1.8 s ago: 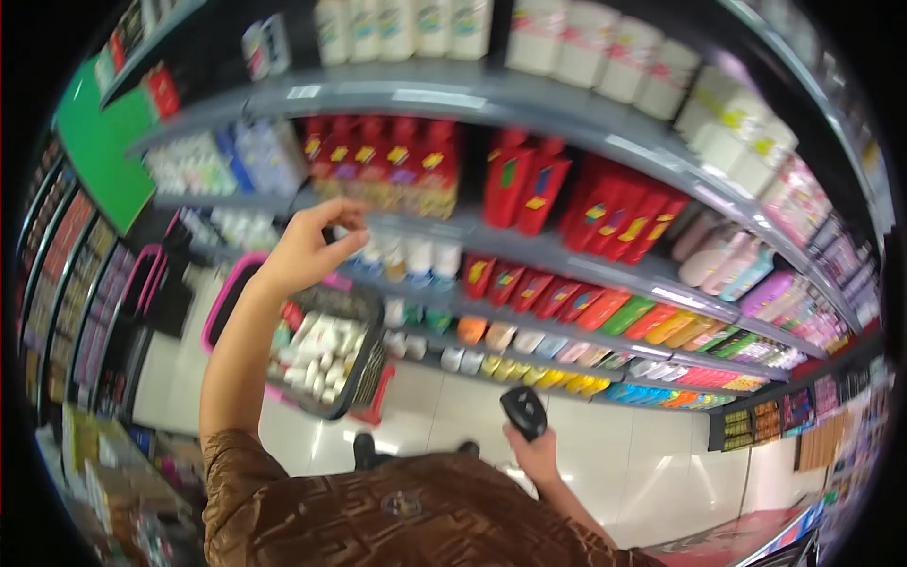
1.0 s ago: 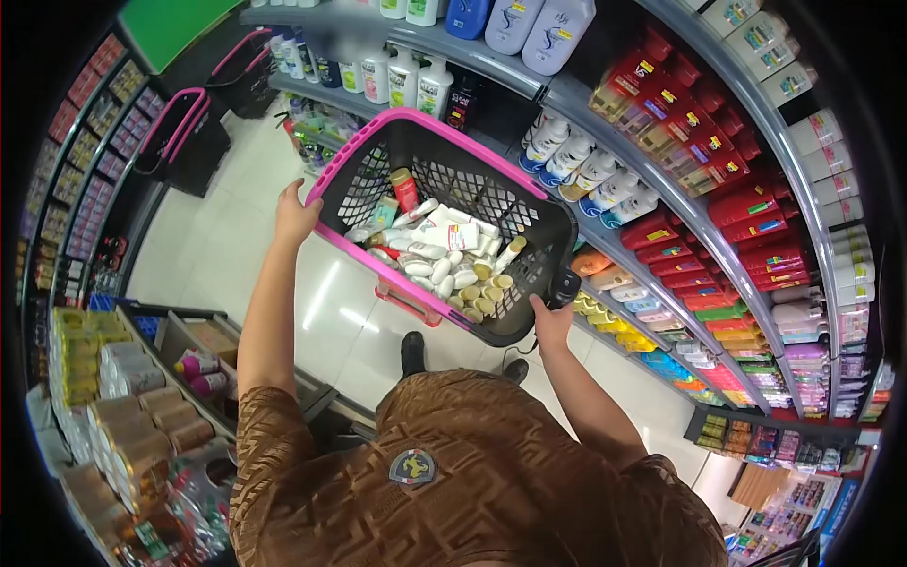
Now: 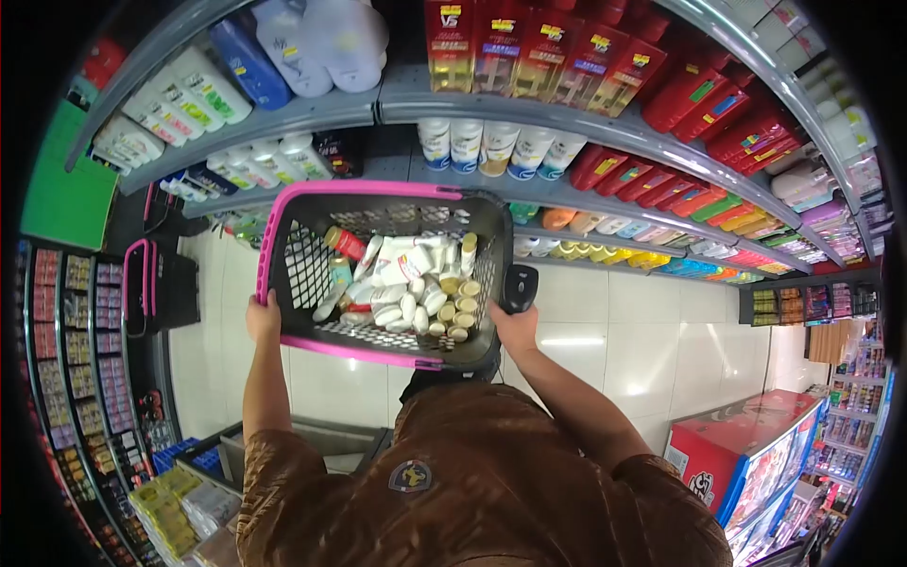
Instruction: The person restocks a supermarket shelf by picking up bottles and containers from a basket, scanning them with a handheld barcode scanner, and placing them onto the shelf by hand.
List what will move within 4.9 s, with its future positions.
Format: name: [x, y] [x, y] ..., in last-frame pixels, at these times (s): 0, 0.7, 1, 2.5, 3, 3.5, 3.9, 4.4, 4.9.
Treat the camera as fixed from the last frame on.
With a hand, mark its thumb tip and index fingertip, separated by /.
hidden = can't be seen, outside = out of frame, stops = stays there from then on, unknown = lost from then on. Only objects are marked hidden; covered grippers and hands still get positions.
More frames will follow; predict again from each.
black handheld barcode scanner: [520, 286] [524, 278] [528, 275] [538, 281] [522, 267] [525, 271] [529, 272] [563, 362] [567, 322]
left hand: [271, 290]/[261, 297] [273, 292]/[264, 293] [275, 291]/[265, 294] [284, 302]/[277, 307] [279, 299]/[275, 302] [279, 300]/[274, 302] [284, 301]/[268, 284] [403, 304]/[400, 282] [437, 229]/[463, 233]
right hand: [490, 301]/[500, 299] [492, 297]/[500, 282] [497, 296]/[503, 278] [512, 301]/[518, 286] [498, 288]/[503, 272] [500, 288]/[507, 271] [506, 289]/[511, 288] [540, 362]/[546, 360] [541, 341]/[544, 332]

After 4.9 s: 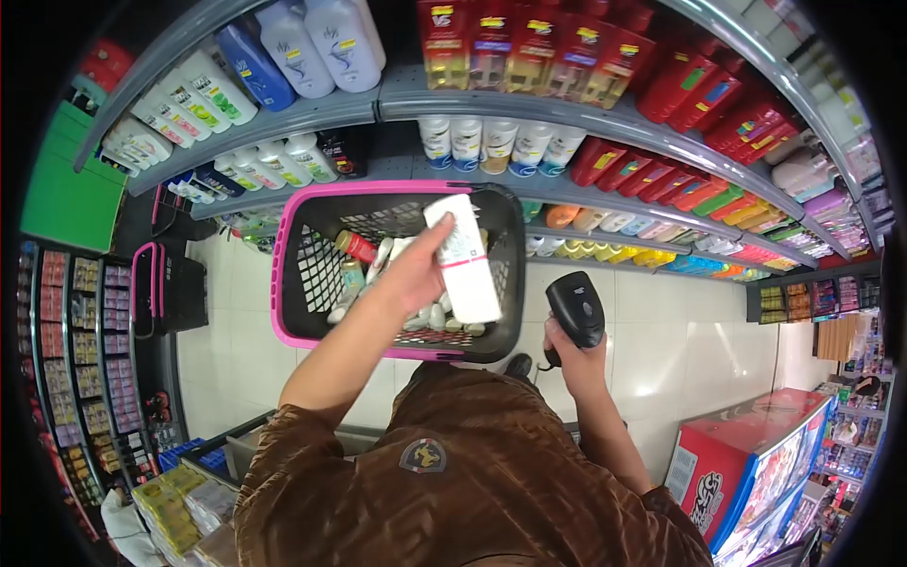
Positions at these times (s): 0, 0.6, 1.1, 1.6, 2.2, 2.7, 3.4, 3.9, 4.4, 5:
black handheld barcode scanner: [575, 308] [685, 347] [651, 379] [641, 348] [733, 275] [774, 253] [762, 253] stops
white ribbed bottle with pink label: [462, 259] [665, 333] [618, 356] [547, 321] [748, 228] hidden hidden hidden hidden hidden
left hand: [446, 218]/[471, 223] [635, 316]/[650, 308] [593, 331]/[608, 318] [549, 313]/[550, 264] [718, 267]/[702, 204] unknown
right hand: [550, 327]/[553, 319] [657, 376]/[662, 348] [630, 406]/[654, 382] [588, 377]/[612, 341] [706, 283]/[716, 254] [760, 258]/[771, 236] [752, 260]/[756, 245] stops

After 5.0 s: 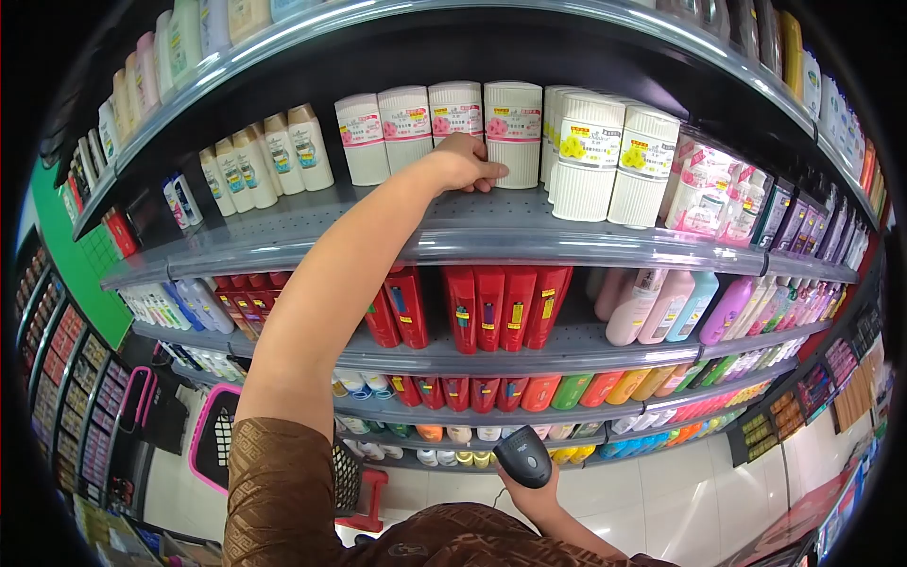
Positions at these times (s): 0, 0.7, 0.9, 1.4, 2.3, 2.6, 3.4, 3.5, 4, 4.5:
black handheld barcode scanner: [523, 456] [493, 461] [454, 461] [322, 475] [285, 496] [282, 475] [350, 490] [353, 490] [302, 469] [277, 462]
white ribbed bottle with pink label: hidden hidden hidden hidden [256, 467] [226, 458] [278, 438] [279, 438] [243, 440] [225, 416]
left hand: [506, 172]/[494, 174] [331, 303]/[330, 286] [258, 436]/[256, 420] [275, 488]/[271, 479] [253, 468]/[257, 468] [218, 458]/[230, 459] [266, 428]/[320, 427] [266, 429]/[321, 427] [236, 437]/[282, 433] [234, 426]/[246, 403]
right hand: [496, 470]/[506, 453] [464, 473]/[474, 457] [429, 474]/[435, 462] [308, 486]/[313, 477] [275, 500]/[279, 494] [269, 485]/[273, 477] [340, 506]/[346, 482] [344, 506]/[350, 482] [301, 489]/[305, 459] [256, 473]/[274, 458]

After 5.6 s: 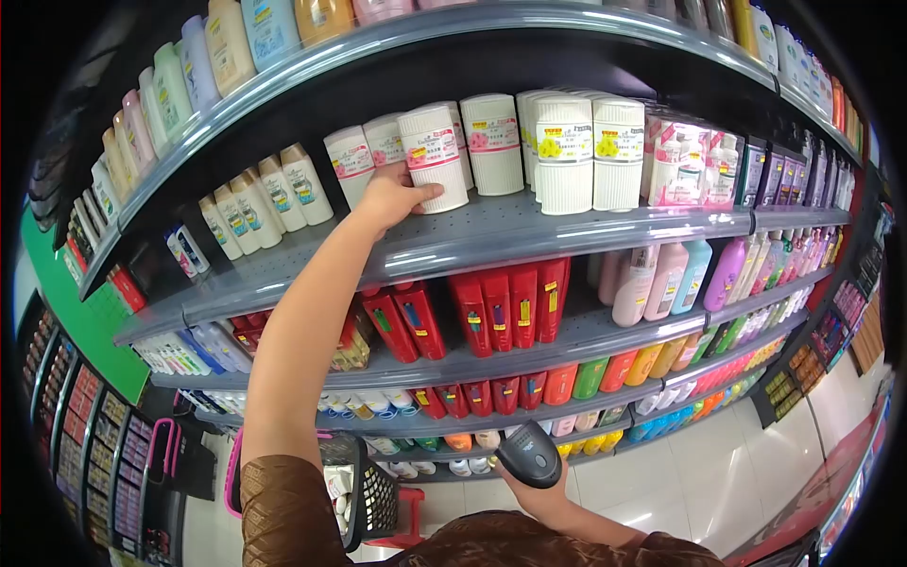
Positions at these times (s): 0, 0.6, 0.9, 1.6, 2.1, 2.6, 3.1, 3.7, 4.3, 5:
black handheld barcode scanner: [529, 455] [536, 434] [535, 433] [487, 455] [336, 514] [333, 533] [299, 498] [312, 504] [443, 458] [511, 443]
white ribbed bottle with pink label: [329, 484] [329, 484] [329, 484] [329, 484] [329, 484] [330, 486] [267, 469] [295, 497] [325, 446] [390, 169]
left hand: [440, 188]/[431, 177] [450, 188]/[423, 195] [448, 188]/[423, 196] [361, 226]/[351, 229] [305, 504]/[300, 501] [346, 496]/[337, 474] [252, 450]/[272, 445] [284, 478]/[311, 482] [320, 457]/[344, 414] [419, 169]/[368, 152]
right hand: [496, 467]/[505, 451] [508, 453]/[516, 435] [507, 452]/[515, 434] [465, 478]/[472, 455] [334, 530]/[342, 515] [323, 546]/[336, 537] [294, 514]/[299, 506] [307, 524]/[317, 505] [433, 489]/[439, 461] [501, 472]/[505, 451]

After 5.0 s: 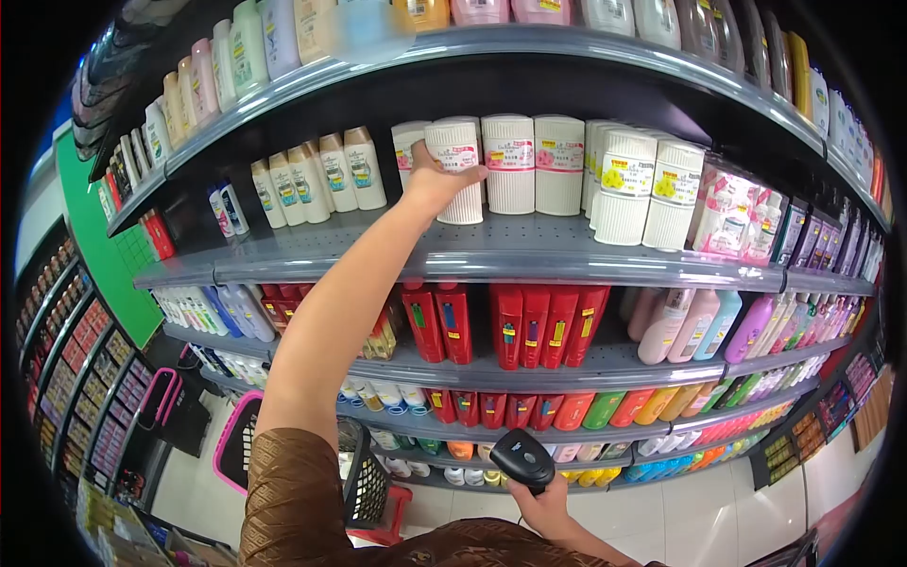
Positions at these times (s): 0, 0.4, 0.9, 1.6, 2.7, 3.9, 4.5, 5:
black handheld barcode scanner: [523, 458] [523, 456] [526, 455] [523, 467] [475, 480] [317, 520] [294, 475] [309, 481]
white ribbed bottle with pink label: hidden hidden hidden hidden hidden hidden [241, 417] [278, 460]
left hand: [484, 176]/[435, 149] [470, 206]/[449, 195] [469, 203]/[446, 197] [470, 201]/[440, 201] [363, 222]/[360, 219] [318, 504]/[322, 492] [219, 411]/[239, 403] [268, 428]/[300, 432]
right hand: [508, 484]/[516, 464] [510, 481]/[516, 463] [513, 480]/[518, 466] [510, 489]/[515, 475] [463, 501]/[469, 484] [306, 530]/[317, 523] [288, 490]/[290, 481] [304, 498]/[310, 485]

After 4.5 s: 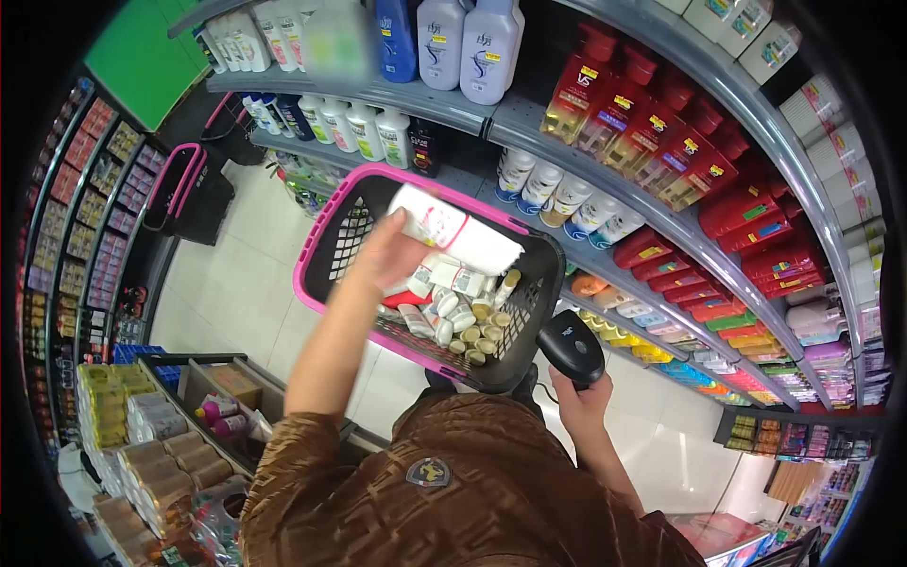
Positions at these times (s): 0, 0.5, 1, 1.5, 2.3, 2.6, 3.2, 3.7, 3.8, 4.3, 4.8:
black handheld barcode scanner: [571, 347] [597, 358] [618, 359] [589, 373] [730, 392] [750, 380] [751, 362] [737, 362] [736, 364] [733, 374] [669, 364]
white ribbed bottle with pink label: [453, 231] [531, 317] [569, 357] [532, 345] [780, 258] [853, 147] [811, 107] [812, 111] [811, 110] [812, 110] hidden
left hand: [406, 218]/[437, 200] [525, 262]/[578, 277] [574, 311]/[603, 302] [542, 309]/[558, 287] [776, 313]/[787, 267] [844, 181]/[841, 143] [802, 125]/[793, 104] [798, 124]/[791, 108] [797, 123]/[790, 107] [796, 117]/[786, 102] [594, 224]/[586, 207]
right hand: [553, 369]/[559, 355] [588, 384]/[596, 365] [617, 383]/[627, 364] [561, 400]/[583, 369] [704, 392]/[724, 377] [733, 387]/[742, 372] [738, 371]/[743, 360] [722, 372]/[726, 362] [722, 375]/[725, 363] [718, 384]/[721, 374] [654, 382]/[655, 371]

